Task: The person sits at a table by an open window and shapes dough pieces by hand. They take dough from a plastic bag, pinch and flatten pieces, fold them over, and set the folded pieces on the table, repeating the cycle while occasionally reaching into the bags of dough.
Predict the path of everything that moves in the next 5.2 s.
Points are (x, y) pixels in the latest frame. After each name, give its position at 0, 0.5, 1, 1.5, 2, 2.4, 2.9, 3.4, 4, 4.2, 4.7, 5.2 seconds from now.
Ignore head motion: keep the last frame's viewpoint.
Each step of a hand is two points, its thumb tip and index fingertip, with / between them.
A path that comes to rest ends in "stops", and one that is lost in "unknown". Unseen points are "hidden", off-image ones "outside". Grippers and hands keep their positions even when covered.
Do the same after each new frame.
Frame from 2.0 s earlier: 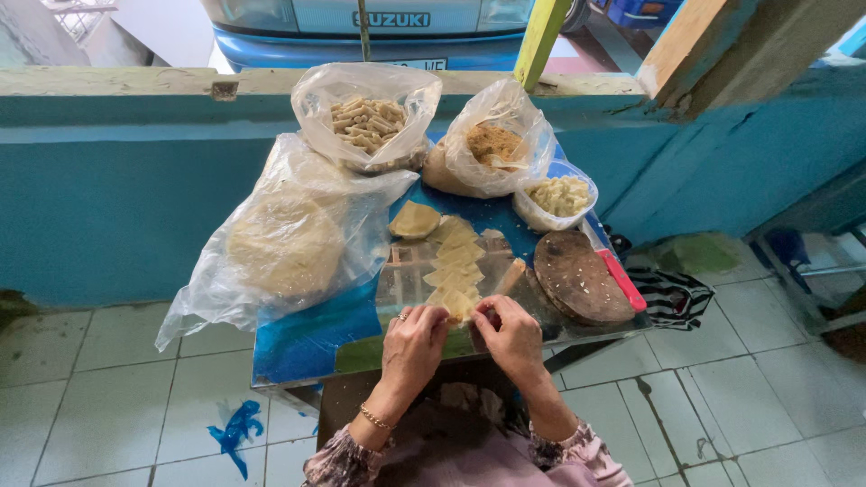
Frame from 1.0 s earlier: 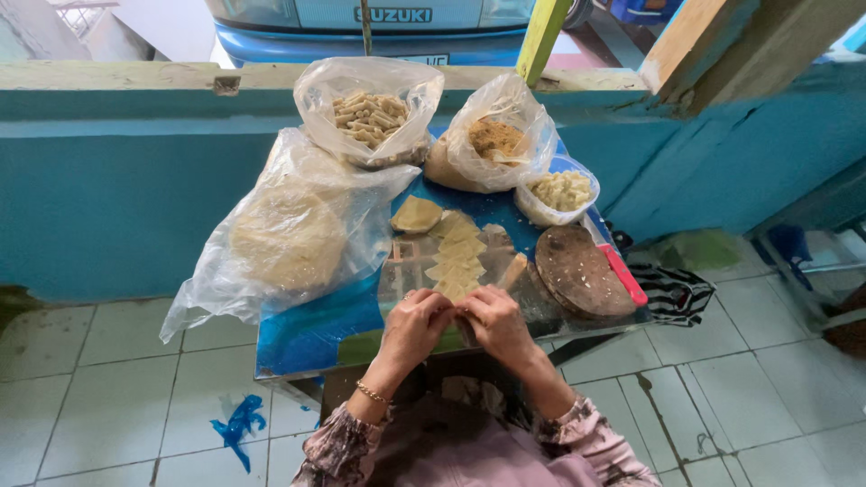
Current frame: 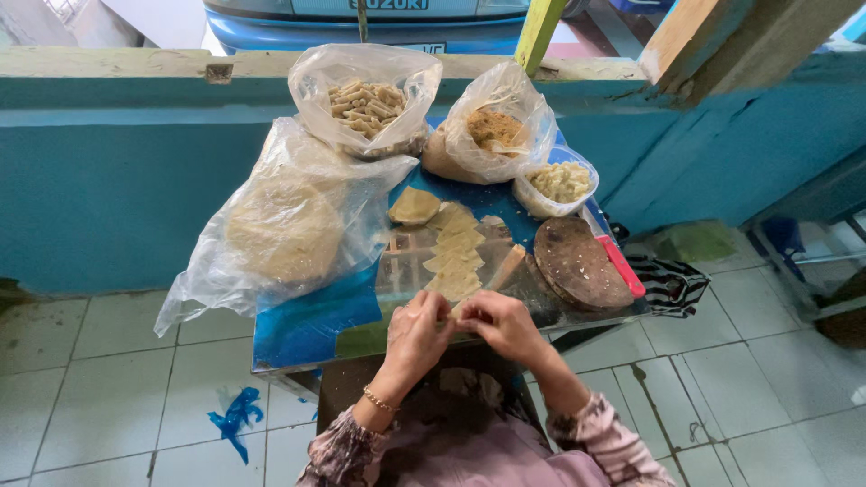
small pale plastic spoon: (509, 149) (509, 149) (509, 149) (509, 149) (509, 149) (509, 149) (509, 148) (504, 139) (484, 272) (482, 274) (483, 271) (527, 153)
left hand: (452, 321)/(445, 317) (456, 334)/(450, 334) (457, 326)/(451, 324) (456, 322)/(450, 325) (460, 322)/(458, 314) (457, 310)/(451, 307) (395, 121)/(387, 96) (440, 297)/(439, 291) (445, 284)/(457, 261) (444, 296)/(460, 276) (446, 301)/(457, 289) (438, 303)/(448, 282)
right hand: (463, 324)/(466, 318) (464, 329)/(468, 325) (469, 327)/(470, 323) (466, 345)/(469, 318) (465, 339)/(471, 304) (455, 345)/(472, 291) (521, 152)/(522, 140) (514, 129)/(516, 136) (501, 262)/(500, 259) (495, 269)/(494, 266) (497, 266)/(497, 264) (533, 145)/(534, 147)

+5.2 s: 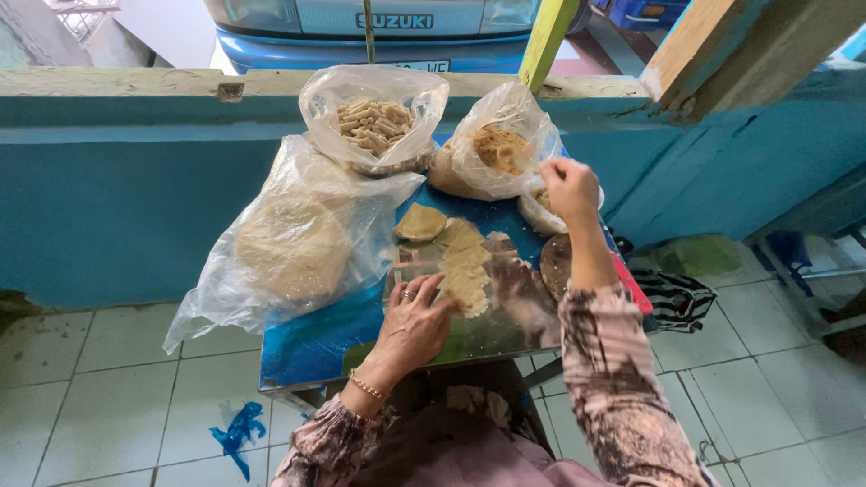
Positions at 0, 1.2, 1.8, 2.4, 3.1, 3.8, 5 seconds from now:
small pale plastic spoon: (532, 169) (489, 290) (534, 163) (507, 166) stops
thin yellow dough wrapper: (464, 300) (464, 300) (464, 300) (465, 302) (464, 302) (458, 294) (464, 327)
left hand: (444, 318)/(453, 298) (458, 312)/(473, 297) (435, 302)/(430, 300) (444, 301)/(435, 300) (453, 312)/(452, 306) (452, 292)/(451, 291) (459, 326)/(460, 327)
right hand: (537, 161)/(539, 163) (504, 288)/(504, 287) (545, 162)/(545, 161) (481, 304)/(487, 298) (474, 316)/(475, 292) (461, 299)/(463, 292) (470, 333)/(475, 326)

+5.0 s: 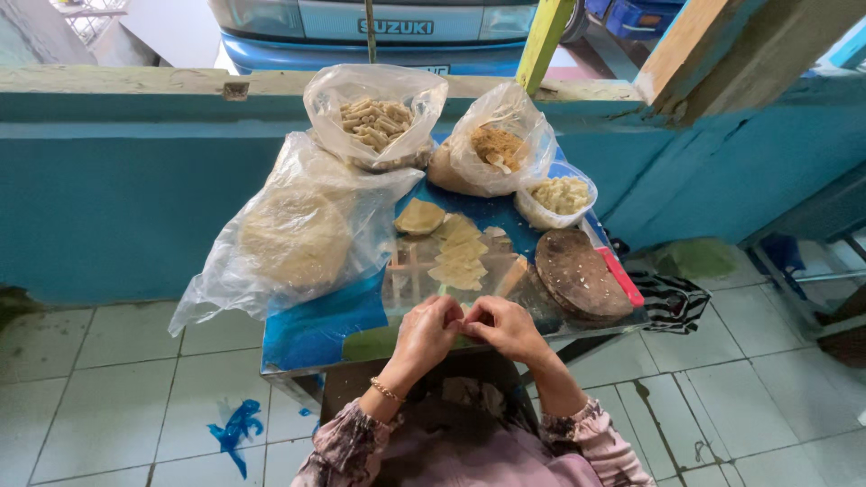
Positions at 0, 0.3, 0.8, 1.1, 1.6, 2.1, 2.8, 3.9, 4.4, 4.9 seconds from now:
small pale plastic spoon: (503, 164) (503, 164) (503, 164) (503, 164) (503, 164) (503, 164) (498, 160) (479, 268) stops
left hand: (456, 322)/(457, 322) (456, 333)/(456, 332) (454, 325)/(454, 322) (454, 329)/(456, 327) (458, 315)/(456, 313) (445, 270)/(439, 271) (446, 261)/(438, 260) (446, 282)/(459, 264) (445, 293)/(456, 278) (447, 294)/(460, 278)
right hand: (467, 329)/(471, 322) (469, 324)/(472, 319) (468, 326)/(468, 322) (476, 332)/(471, 317) (460, 337)/(469, 299) (468, 313)/(481, 275) (489, 154)/(512, 162) (495, 260)/(495, 260) (487, 270)/(489, 270) (494, 267)/(496, 268)

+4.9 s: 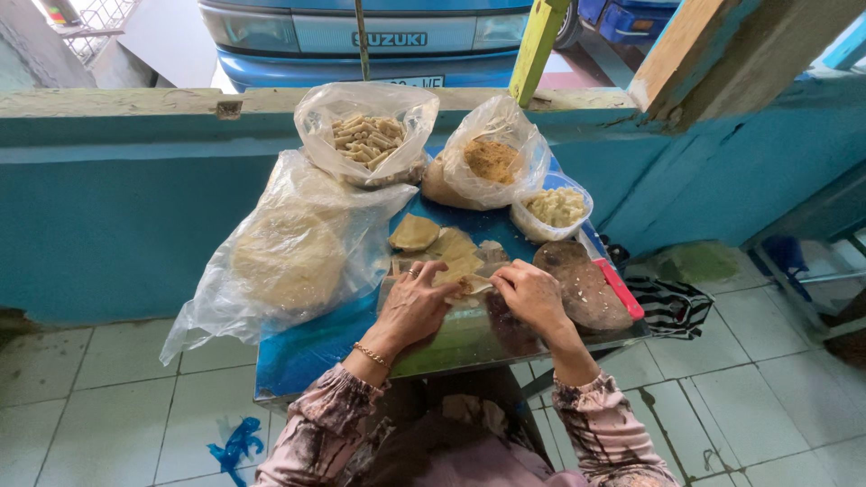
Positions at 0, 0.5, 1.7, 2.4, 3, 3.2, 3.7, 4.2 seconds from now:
small pale plastic spoon: (478, 280) (515, 188) (505, 166) stops
left hand: (445, 307)/(458, 291) (439, 304)/(451, 295) (435, 291)/(425, 282) (448, 295)/(447, 289) (452, 294)/(449, 288) (456, 294)/(452, 291) (449, 313)/(447, 310) (449, 308)/(447, 309)
right hand: (493, 279)/(495, 279) (522, 183)/(521, 186) (467, 301)/(470, 298) (465, 302)/(464, 285) (463, 291)/(463, 287) (467, 294)/(467, 290) (462, 328)/(461, 315) (456, 307)/(460, 300)

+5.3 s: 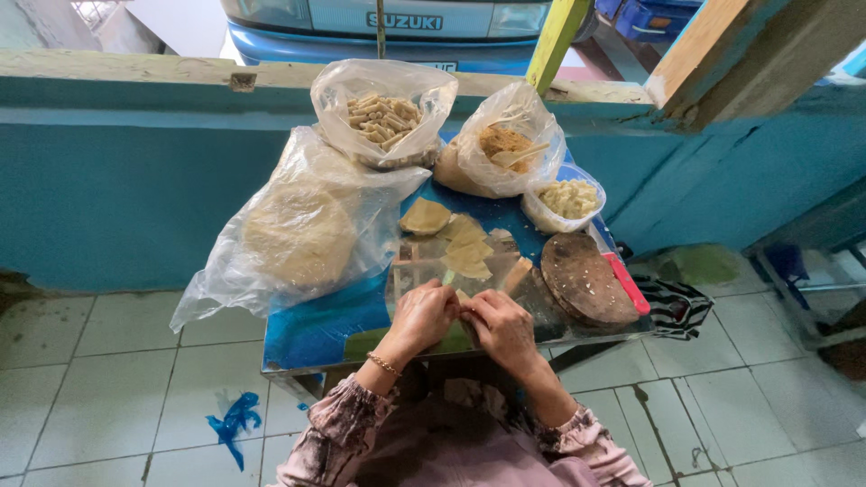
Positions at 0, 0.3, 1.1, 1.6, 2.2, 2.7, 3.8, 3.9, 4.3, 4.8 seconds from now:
small pale plastic spoon: (518, 156) (518, 156) (518, 156) (518, 156) (513, 159) (510, 161) (498, 199) (490, 230) (471, 254) (474, 255)
thin yellow dough wrapper: (463, 300) (463, 297) (462, 290) (455, 276) hidden hidden hidden hidden hidden hidden
left hand: (455, 306)/(452, 305) (458, 305)/(453, 305) (455, 292)/(452, 291) (439, 269)/(442, 260) (445, 282)/(448, 278) (451, 261)/(449, 252) (448, 268)/(450, 266) (446, 262)/(450, 259) (454, 275)/(463, 264) (451, 274)/(461, 262)
right hand: (466, 315)/(466, 307) (470, 311)/(468, 302) (471, 304)/(466, 290) (464, 289)/(460, 271) (466, 102)/(467, 95) (507, 158)/(509, 153) (512, 191)/(513, 190) (505, 222)/(505, 220) (487, 253)/(489, 252) (490, 251)/(491, 250)

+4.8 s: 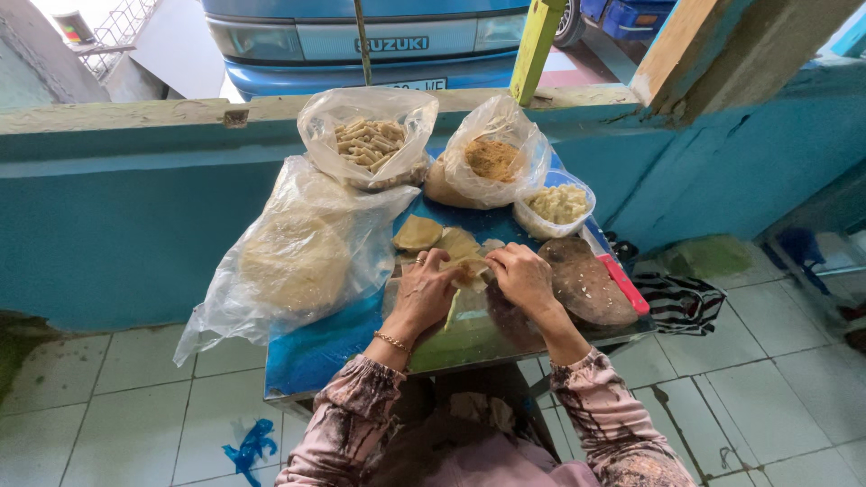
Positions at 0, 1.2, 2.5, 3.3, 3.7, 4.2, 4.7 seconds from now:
small pale plastic spoon: (474, 266) (507, 170) stops
thin yellow dough wrapper: (468, 277) (466, 272) (467, 276) (462, 275) (456, 272) (464, 324) (464, 322)
left hand: (452, 287)/(461, 274) (450, 268)/(445, 269) (456, 280)/(456, 272) (461, 277)/(464, 274) (459, 273)/(457, 272) (462, 333)/(459, 334) (460, 337)/(459, 334)
right hand: (489, 261)/(490, 260) (483, 284)/(490, 281) (483, 283)/(489, 280) (470, 288)/(469, 274) (471, 281)/(469, 277) (472, 337)/(473, 330) (472, 343)/(466, 332)

